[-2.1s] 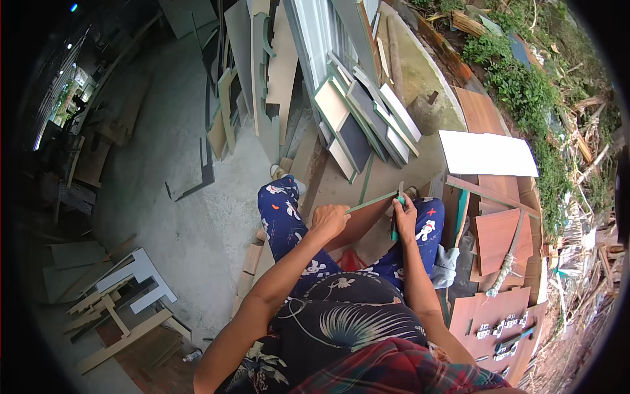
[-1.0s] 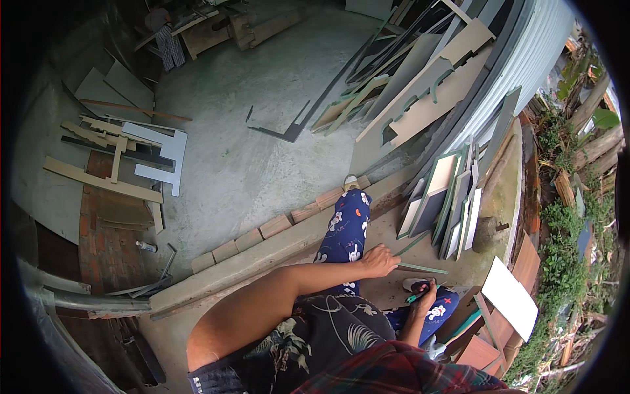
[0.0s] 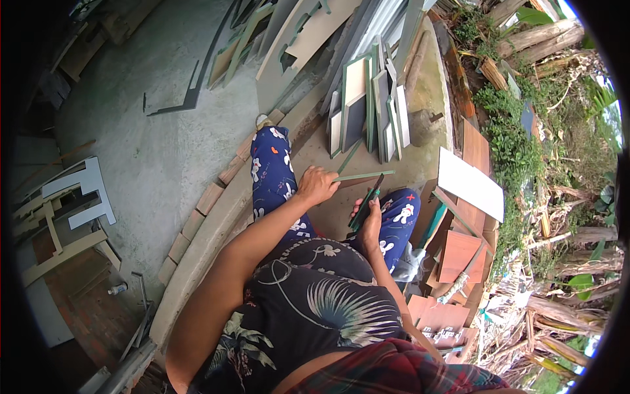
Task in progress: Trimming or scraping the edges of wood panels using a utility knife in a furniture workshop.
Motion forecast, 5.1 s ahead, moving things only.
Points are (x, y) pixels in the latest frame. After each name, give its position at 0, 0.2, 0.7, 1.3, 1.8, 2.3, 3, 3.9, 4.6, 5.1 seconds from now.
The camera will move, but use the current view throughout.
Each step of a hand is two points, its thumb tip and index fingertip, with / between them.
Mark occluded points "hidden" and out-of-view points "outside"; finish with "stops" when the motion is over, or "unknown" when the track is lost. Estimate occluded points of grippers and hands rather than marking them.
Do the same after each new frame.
brown wood-grain panel with green edges: (356, 180) (358, 178) (358, 179) (358, 175) (356, 177) (350, 189) (383, 138) (440, 193) (433, 189) (431, 190)
green and black utility knife: (367, 203) (369, 199) (357, 190) (393, 181) (365, 188) (401, 204) (392, 195) (461, 255) (491, 216) (500, 219)
left hand: (337, 184)/(333, 180) (336, 181)/(333, 176) (337, 186)/(329, 182) (337, 180)/(329, 176) (331, 184)/(324, 180) (369, 183)/(367, 183) (321, 128)/(324, 113) (386, 169)/(387, 161) (361, 160)/(367, 151) (355, 158)/(363, 151)
right hand: (370, 202)/(368, 189) (368, 199)/(375, 187) (355, 202)/(363, 182) (385, 190)/(395, 174) (363, 200)/(370, 180) (392, 206)/(402, 197) (389, 189)/(388, 186) (459, 251)/(465, 246) (484, 225)/(497, 205) (496, 226)/(505, 209)

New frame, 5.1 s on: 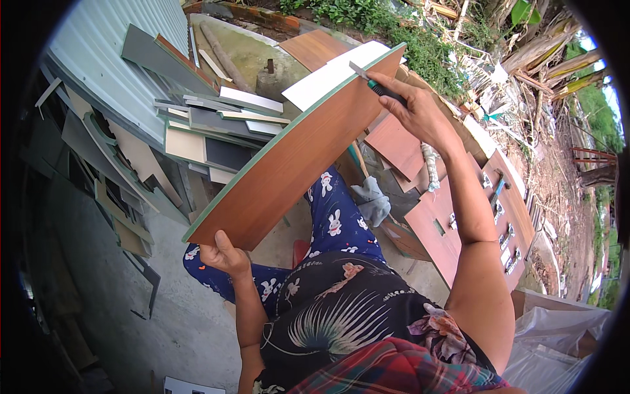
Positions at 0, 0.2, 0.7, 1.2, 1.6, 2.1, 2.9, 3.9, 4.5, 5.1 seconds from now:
brown wood-grain panel with green edges: (293, 158) (295, 156) (295, 152) (294, 157) (297, 155) (293, 158) (273, 146) (279, 191) (272, 175) (268, 190)
green and black utility knife: (378, 88) (413, 66) (255, 206) (404, 60) (410, 94) (390, 78) hidden (266, 178) (326, 161) (291, 187)
left hand: (214, 233)/(216, 217) (215, 229)/(215, 214) (221, 228)/(218, 212) (220, 228)/(219, 212) (217, 227)/(219, 212) (216, 235)/(220, 220) (230, 235)/(236, 228) (262, 205)/(257, 201) (252, 189)/(251, 189) (251, 203)/(246, 200)
right hand: (382, 99)/(371, 74) (410, 73)/(409, 57) (282, 217)/(244, 185) (400, 65)/(397, 50) (404, 71)/(400, 74) (380, 56)/(377, 67) (273, 70)/(310, 54) (266, 198)/(275, 175) (322, 173)/(324, 164) (293, 199)/(296, 184)

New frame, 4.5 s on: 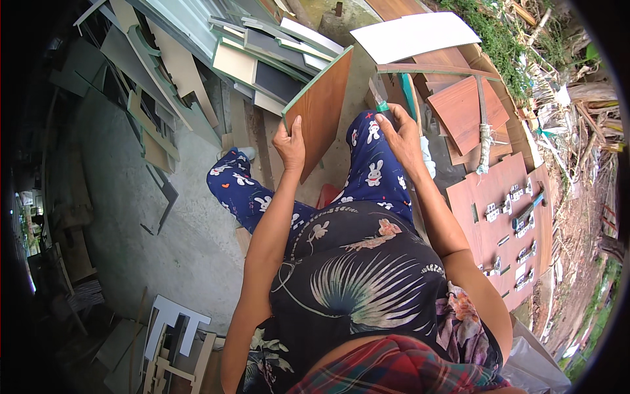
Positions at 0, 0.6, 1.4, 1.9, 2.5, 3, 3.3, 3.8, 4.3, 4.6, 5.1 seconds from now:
brown wood-grain panel with green edges: (321, 108) (312, 124) (307, 136) (306, 137) (309, 135) (307, 135) (301, 140) (306, 138) stops
green and black utility knife: (383, 106) (338, 125) (332, 108) (322, 121) (350, 101) (345, 105) (306, 136) (323, 119) (322, 120) (303, 136) (349, 99)
left hand: (297, 117)/(295, 118) (291, 134)/(287, 130) (286, 157)/(282, 150) (284, 157)/(281, 150) (288, 157)/(284, 151) (286, 156)/(282, 150) (284, 158)/(279, 152) (285, 157)/(280, 151) (282, 155)/(280, 151) (283, 161)/(280, 157) (286, 160)/(281, 155)
right hand: (377, 116)/(380, 108) (338, 137)/(344, 124) (328, 116)/(336, 104) (323, 132)/(329, 118) (346, 111)/(354, 100) (341, 113)/(350, 104) (310, 146)/(312, 130) (323, 129)/(329, 117) (321, 130)/(328, 118) (307, 149)/(309, 134) (347, 107)/(355, 98)

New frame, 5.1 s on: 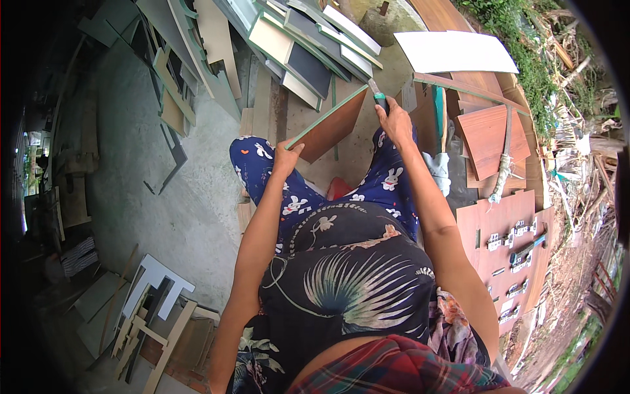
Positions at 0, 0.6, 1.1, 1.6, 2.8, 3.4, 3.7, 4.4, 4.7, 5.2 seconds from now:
brown wood-grain panel with green edges: (330, 126) (327, 131) (336, 135) (339, 134) (245, 54) (447, 17) (469, 55) (469, 62) (464, 63) (464, 63)
green and black utility knife: (380, 98) (346, 107) (359, 123) (358, 129) (360, 131) (352, 136) (355, 137) (349, 136) (348, 136) (356, 142)
left hand: (304, 146)/(300, 140) (303, 148)/(299, 147) (311, 151)/(308, 143) (321, 147)/(314, 144) (180, 116)/(185, 112) (379, 6)/(379, 12) (422, 35)/(419, 40) (418, 71)/(399, 72) (396, 75)/(375, 70) (414, 91)/(401, 81)
right hand: (376, 106)/(386, 98) (344, 118)/(351, 107) (352, 132)/(361, 122) (351, 140)/(359, 130) (352, 139)/(353, 134) (344, 142)/(348, 134) (346, 136)/(342, 132) (342, 138)/(338, 135) stops

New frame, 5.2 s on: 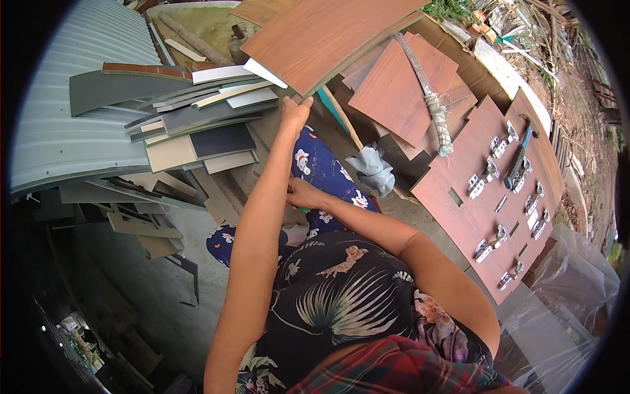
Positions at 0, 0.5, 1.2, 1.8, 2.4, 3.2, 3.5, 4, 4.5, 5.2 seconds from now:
green and black utility knife: (290, 187) (281, 185) (288, 189) (284, 193) (281, 197) (280, 203) (278, 200) (281, 192) (320, 148) (277, 148)
narrow cream strip with green edges: (233, 94) (233, 94) (233, 94) (233, 94) (233, 94) (235, 95) (248, 111) (214, 144) (251, 158) (258, 158)
left hand: (308, 97)/(292, 95) (264, 125)/(249, 119) (196, 178)/(193, 176) (167, 143)/(158, 140) (200, 119)/(193, 109) (210, 114)/(209, 114) (234, 128)/(229, 133) (194, 220)/(198, 216) (222, 239)/(227, 230) (235, 231)/(242, 227)
right hand: (274, 198)/(274, 192) (277, 199)/(280, 194) (289, 200)/(290, 188) (284, 205)/(287, 195) (279, 207)/(281, 200) (276, 214)/(278, 206) (273, 211)/(276, 202) (280, 205)/(283, 197) (318, 159)/(312, 146) (290, 157)/(273, 140)

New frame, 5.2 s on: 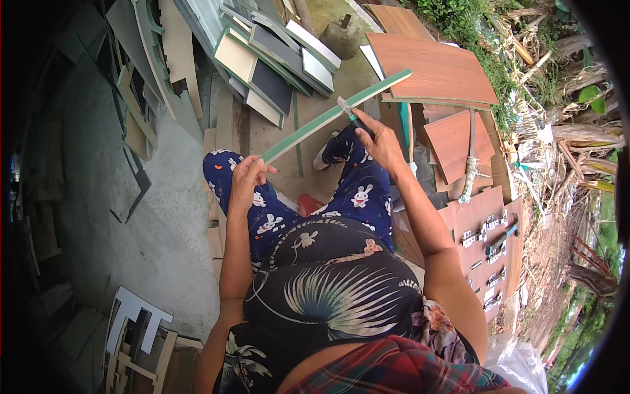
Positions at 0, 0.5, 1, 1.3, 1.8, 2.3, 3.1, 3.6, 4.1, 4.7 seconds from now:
green and black utility knife: (353, 117) (395, 88) (356, 112) (398, 98) (317, 136) (394, 95) (290, 153) (414, 76) (359, 100) (353, 83)
narrow cream strip with green edges: (333, 113) (333, 114) (332, 112) (326, 118) (327, 117) (325, 113) (320, 115) (319, 114) (315, 113) (321, 105)
left hand: (260, 159)/(267, 160) (261, 156)/(267, 159) (259, 154)/(266, 159) (265, 159)/(263, 148) (251, 164)/(249, 146) (252, 161)/(250, 145) (257, 160)/(256, 149) (258, 163)/(258, 152) (256, 159)/(255, 149) (279, 142)/(272, 126)
right hand: (358, 131)/(355, 109) (395, 96)/(395, 81) (361, 125)/(357, 104) (397, 105)/(400, 92) (326, 151)/(319, 127) (395, 103)/(398, 90) (304, 166)/(293, 139) (409, 81)/(413, 72) (364, 112)/(363, 93) (345, 104)/(354, 66)

